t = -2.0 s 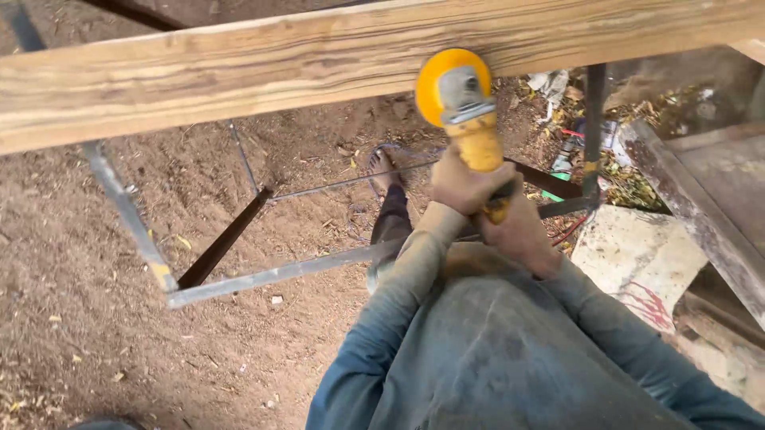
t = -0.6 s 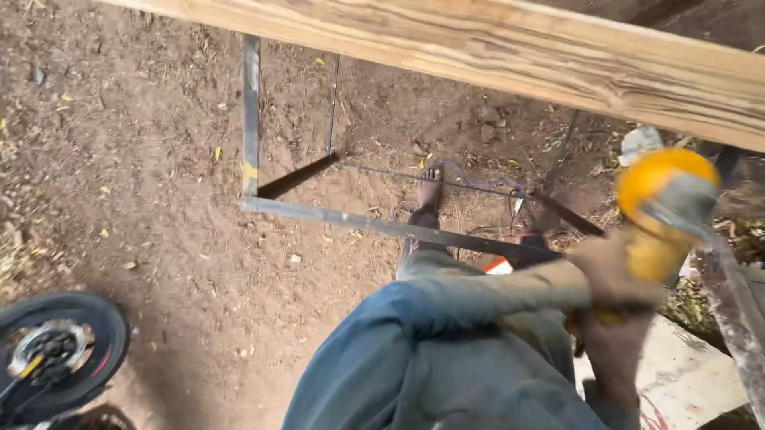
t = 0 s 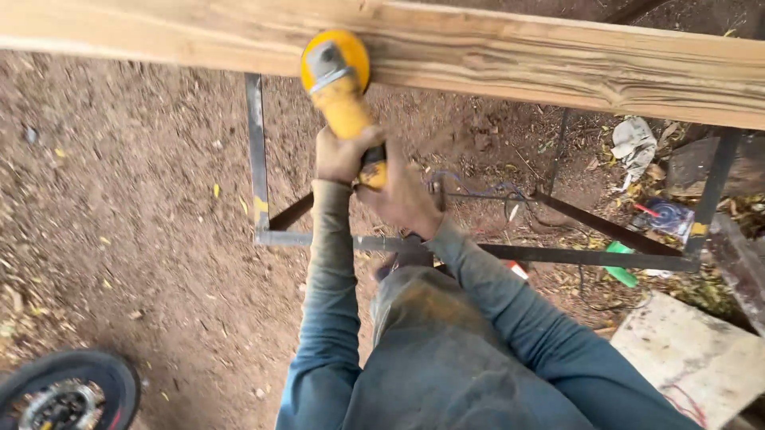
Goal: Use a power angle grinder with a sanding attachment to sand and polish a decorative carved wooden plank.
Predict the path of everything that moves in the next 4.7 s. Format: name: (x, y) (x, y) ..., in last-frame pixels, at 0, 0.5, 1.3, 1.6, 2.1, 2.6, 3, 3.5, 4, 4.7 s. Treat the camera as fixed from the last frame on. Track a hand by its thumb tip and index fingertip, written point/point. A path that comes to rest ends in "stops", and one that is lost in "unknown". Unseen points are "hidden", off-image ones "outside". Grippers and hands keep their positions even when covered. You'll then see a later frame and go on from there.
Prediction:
yellow angle grinder with sanding disc: (343, 105) (534, 121) (311, 109) (464, 131) (418, 90) (302, 73) (505, 106) (287, 44) (342, 36) (582, 79)
left hand: (381, 130)/(372, 128) (558, 168)/(535, 153) (343, 138)/(335, 135) (481, 177)/(468, 157) (436, 135)/(416, 125) (328, 103)/(315, 90) (515, 155)/(499, 143) (318, 74)/(311, 72) (371, 70)/(360, 68) (591, 128)/(554, 114)
right hand: (364, 181)/(389, 134) (497, 189)/(533, 165) (308, 189)/(348, 152) (429, 200)/(465, 182) (387, 163)/(424, 144) (305, 161)/(331, 137) (460, 169)/(484, 147) (288, 126)/(325, 90) (331, 120)/(373, 84) (518, 136)/(564, 126)

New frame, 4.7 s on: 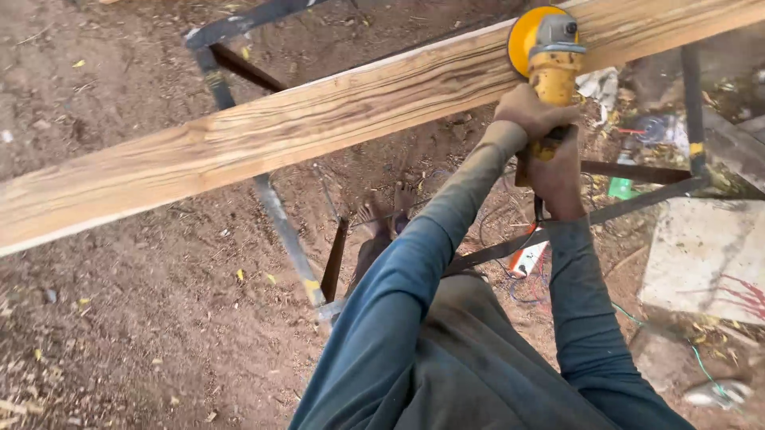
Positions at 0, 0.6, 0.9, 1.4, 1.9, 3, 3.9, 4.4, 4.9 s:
yellow angle grinder with sanding disc: (551, 76) (221, 179) (153, 197) (297, 158) (255, 171) (176, 222) (56, 273) (68, 275) (248, 230)
left hand: (577, 115)/(535, 109) (260, 186)/(253, 188) (190, 203)/(185, 201) (324, 180)/(316, 174) (286, 197)/(282, 187) (203, 243)/(208, 235) (95, 279)/(101, 271) (100, 289)/(105, 280) (265, 263)/(265, 246)
right hand: (517, 144)/(552, 121) (259, 238)/(276, 191) (183, 261)/(197, 225) (292, 226)/(317, 191) (252, 239)/(280, 203) (186, 288)/(215, 251) (72, 335)/(86, 296) (93, 331)/(99, 300) (254, 287)/(263, 256)

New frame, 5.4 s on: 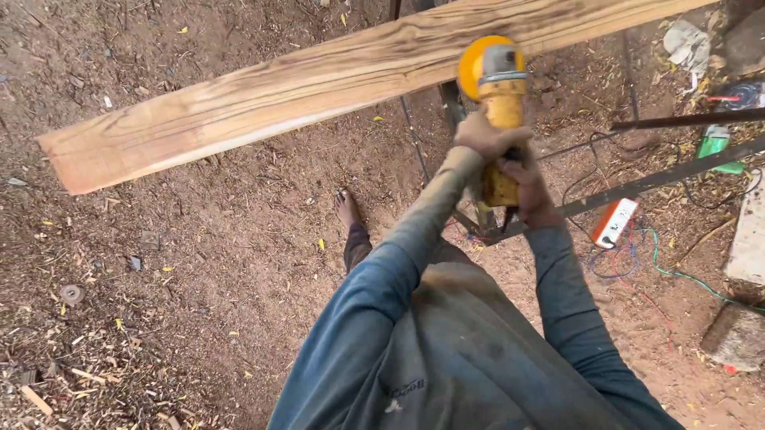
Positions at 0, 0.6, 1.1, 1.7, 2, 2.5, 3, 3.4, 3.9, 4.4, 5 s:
yellow angle grinder with sanding disc: (501, 107) (246, 169) (463, 120) (502, 87) (334, 106) (104, 174) (247, 142) (176, 134) (239, 135) (112, 184) (252, 171)
left hand: (528, 133)/(493, 122) (278, 175)/(277, 173) (488, 140)/(472, 133) (527, 116)/(498, 107) (359, 129)/(348, 121) (137, 176)/(146, 174) (272, 160)/(271, 154) (201, 146)/(190, 140) (263, 160)/(270, 143) (131, 198)/(137, 194) (267, 198)/(270, 189)
right hand: (503, 160)/(503, 136) (275, 215)/(273, 179) (466, 176)/(468, 158) (495, 140)/(500, 123) (343, 157)/(344, 138) (118, 219)/(129, 204) (253, 192)/(257, 176) (194, 181)/(201, 172) (237, 192)/(243, 177) (144, 229)/(153, 209) (255, 225)/(257, 210)

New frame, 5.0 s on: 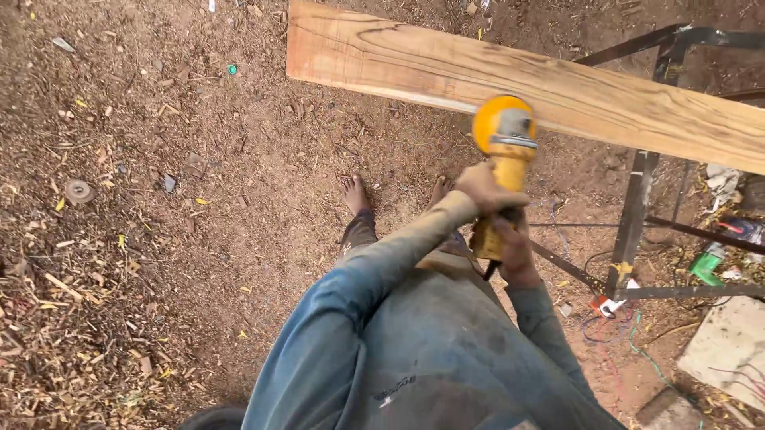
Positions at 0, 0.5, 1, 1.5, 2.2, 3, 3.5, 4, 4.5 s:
yellow angle grinder with sanding disc: (507, 168) (426, 121) (375, 131) (388, 88) (432, 111) (336, 66) (376, 66) (383, 66) (416, 93)
left hand: (526, 201)/(495, 187) (449, 151)/(422, 143) (401, 157)/(381, 154) (412, 119)/(395, 116) (438, 139)/(425, 122) (357, 87)/(342, 82) (389, 95)/(378, 90) (398, 100)/(379, 87) (441, 122)/(416, 115)
right hand: (493, 220)/(491, 205) (421, 177)/(427, 160) (385, 188)/(389, 168) (395, 156)/(392, 140) (416, 167)/(425, 149) (340, 129)/(348, 109) (366, 128)/(372, 119) (370, 123)/(378, 110) (414, 151)/(425, 131)

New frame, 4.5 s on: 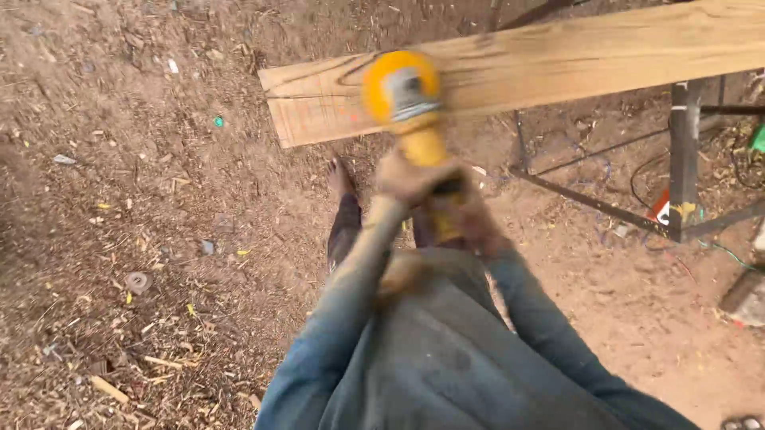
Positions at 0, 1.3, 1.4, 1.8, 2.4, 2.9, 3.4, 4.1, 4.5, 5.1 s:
yellow angle grinder with sanding disc: (418, 136) (491, 146) (413, 156) (409, 157) outside (484, 89) (646, 71) (701, 83) outside (598, 131)
left hand: (456, 163)/(424, 152) (508, 183)/(481, 151) (444, 191)/(426, 171) (436, 181)/(423, 170) outside/(762, 122) (515, 109)/(493, 99) (662, 104)/(629, 102) (738, 112)/(718, 115) outside (619, 166)/(597, 156)
right hand: (437, 198)/(441, 171) (475, 203)/(478, 180) (414, 219)/(419, 194) (442, 222)/(438, 185) (757, 158)/(753, 145) (501, 152)/(483, 139) (670, 129)/(654, 109) (694, 145)/(669, 128) outside (599, 197)/(581, 175)

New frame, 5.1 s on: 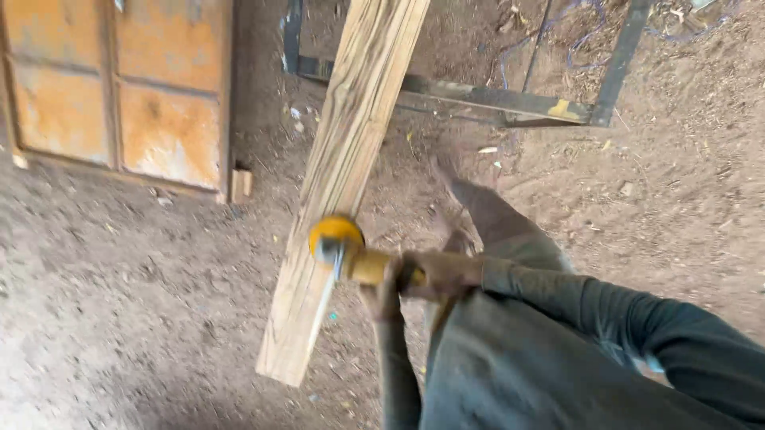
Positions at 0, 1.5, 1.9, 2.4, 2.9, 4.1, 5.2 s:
yellow angle grinder with sanding disc: (361, 262) outside (464, 43) outside outside outside outside
left hand: (403, 253)/(397, 247) outside (469, 39)/(458, 45) outside outside outside outside
right hand: (405, 297)/(399, 274) (695, 18)/outside (538, 41)/(503, 30) outside outside outside outside

